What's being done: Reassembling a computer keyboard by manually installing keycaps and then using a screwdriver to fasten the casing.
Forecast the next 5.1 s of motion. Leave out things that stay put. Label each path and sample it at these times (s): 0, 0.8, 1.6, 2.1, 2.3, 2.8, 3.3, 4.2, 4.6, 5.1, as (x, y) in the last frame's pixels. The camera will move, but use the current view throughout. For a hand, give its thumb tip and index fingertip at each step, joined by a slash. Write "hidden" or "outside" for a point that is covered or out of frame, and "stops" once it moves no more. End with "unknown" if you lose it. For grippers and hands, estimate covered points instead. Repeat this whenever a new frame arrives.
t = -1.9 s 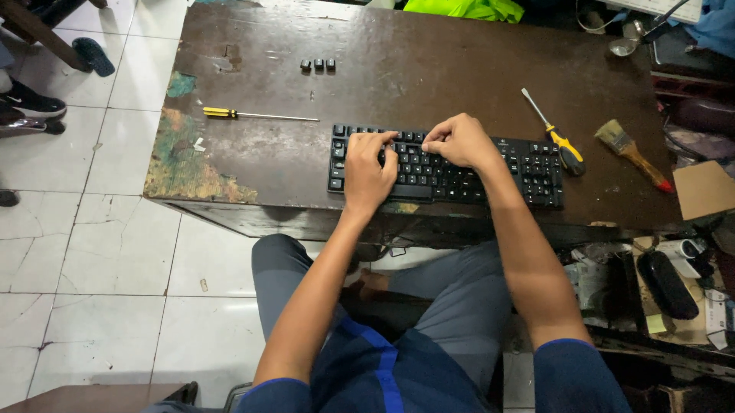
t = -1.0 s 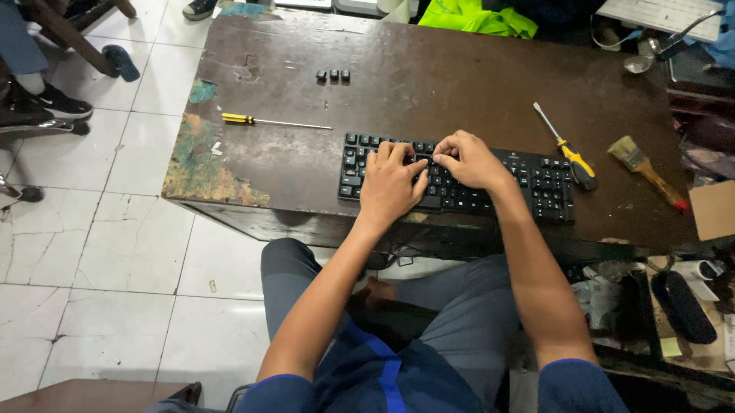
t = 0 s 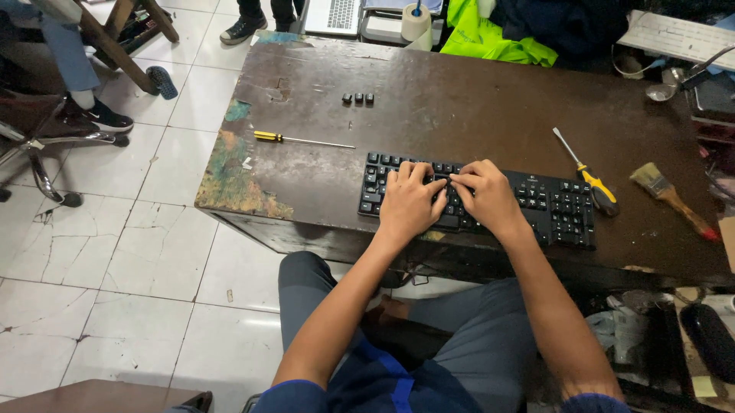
left hand: (443, 192)/(443, 184) (443, 193)/(444, 182) (441, 194)/(447, 184) (442, 195)/(449, 185) (443, 198)/(456, 173) (420, 176)/(428, 150) (430, 191)/(434, 170) (441, 178)/(441, 178) stops
right hand: (455, 184)/(453, 182) (453, 182)/(452, 181) (454, 185)/(457, 187) (455, 187)/(459, 191) (475, 169)/(470, 164) (487, 165)/(482, 159) stops

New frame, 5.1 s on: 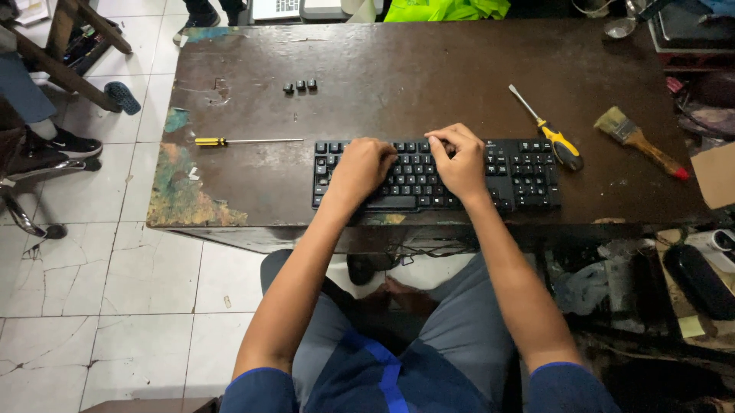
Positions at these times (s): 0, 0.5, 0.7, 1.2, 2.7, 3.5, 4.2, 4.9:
left hand: (391, 159)/(394, 157) (394, 164)/(392, 157) (398, 167)/(392, 159) (406, 171)/(394, 157) (394, 166)/(389, 160) (394, 172)/(391, 145) (375, 170)/(372, 156) (391, 159)/(391, 159)

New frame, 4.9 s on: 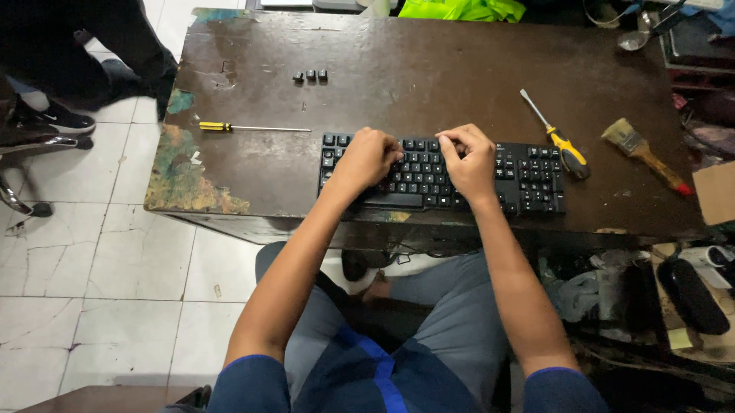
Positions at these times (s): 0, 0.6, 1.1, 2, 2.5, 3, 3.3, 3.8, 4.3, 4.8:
left hand: (399, 156)/(398, 156) (381, 144)/(379, 145) (393, 149)/(386, 148) (391, 154)/(390, 152) (393, 159)/(388, 156) (396, 156)/(393, 155) (392, 154)/(390, 154) (390, 148)/(388, 147) (390, 150)/(389, 147) (374, 134)/(379, 128)
right hand: (443, 138)/(437, 135) (443, 136)/(438, 133) (443, 137)/(437, 134) (444, 136)/(438, 133) (442, 137)/(438, 134) (444, 137)/(439, 134) (440, 139)/(435, 135) (399, 154)/(399, 151) (397, 158)/(396, 151) (413, 140)/(407, 136)

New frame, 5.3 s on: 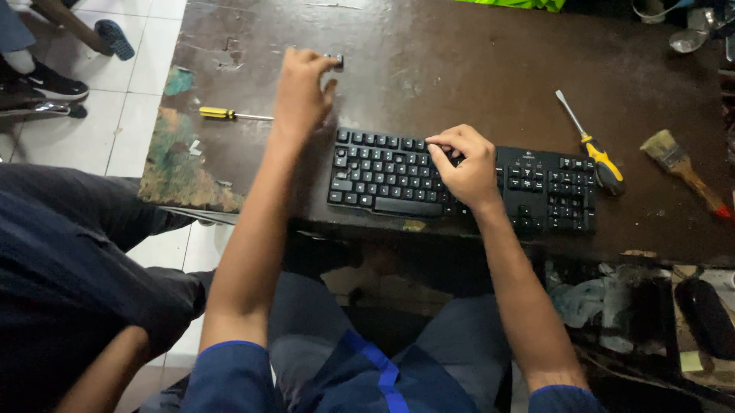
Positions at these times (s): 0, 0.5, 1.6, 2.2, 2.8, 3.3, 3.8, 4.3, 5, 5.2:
left hand: (332, 81)/(340, 61) (361, 83)/(362, 66) (401, 160)/(398, 160) (396, 159)/(397, 157) (395, 148)/(388, 147) (398, 151)/(389, 153) (396, 160)/(397, 156) (392, 166)/(402, 149) (391, 173)/(395, 156) (390, 173)/(393, 168)
right hand: (432, 145)/(426, 143) (430, 144)/(426, 143) (432, 147)/(428, 143) (431, 147)/(429, 144) (432, 147)/(429, 143) (416, 165)/(412, 161) (414, 167)/(409, 163) (415, 164)/(409, 146) (423, 157)/(414, 138) (421, 163)/(409, 145)

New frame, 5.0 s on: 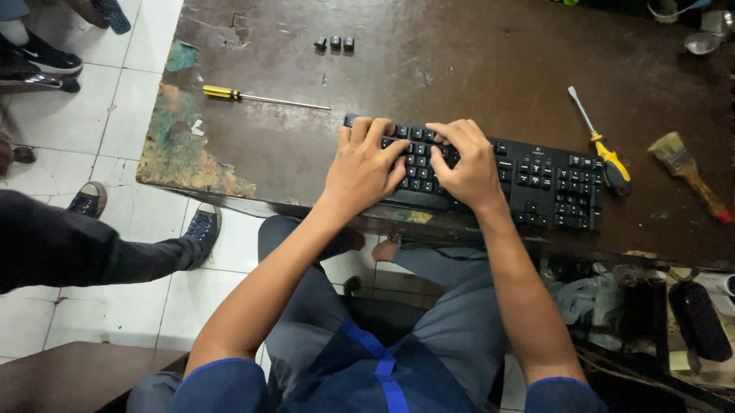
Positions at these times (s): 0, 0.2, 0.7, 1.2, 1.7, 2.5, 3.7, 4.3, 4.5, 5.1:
black keycap: (349, 44) (349, 44) (345, 46) (370, 73) (369, 90) (367, 119) (443, 113) (441, 117) stops
left hand: (401, 163)/(406, 145) (401, 163)/(403, 158) (341, 62)/(354, 50) (383, 86)/(390, 74) (395, 155)/(401, 148) (390, 127)/(402, 106) (389, 145)/(385, 141) (392, 146)/(392, 145) (395, 151)/(393, 147) (393, 138)/(391, 139)
right hand: (434, 148)/(426, 127) (431, 154)/(421, 135) (431, 159)/(412, 148) (429, 161)/(414, 148) (429, 160)/(420, 147) (428, 156)/(422, 142) (448, 117)/(445, 110) (445, 120)/(441, 113) stops

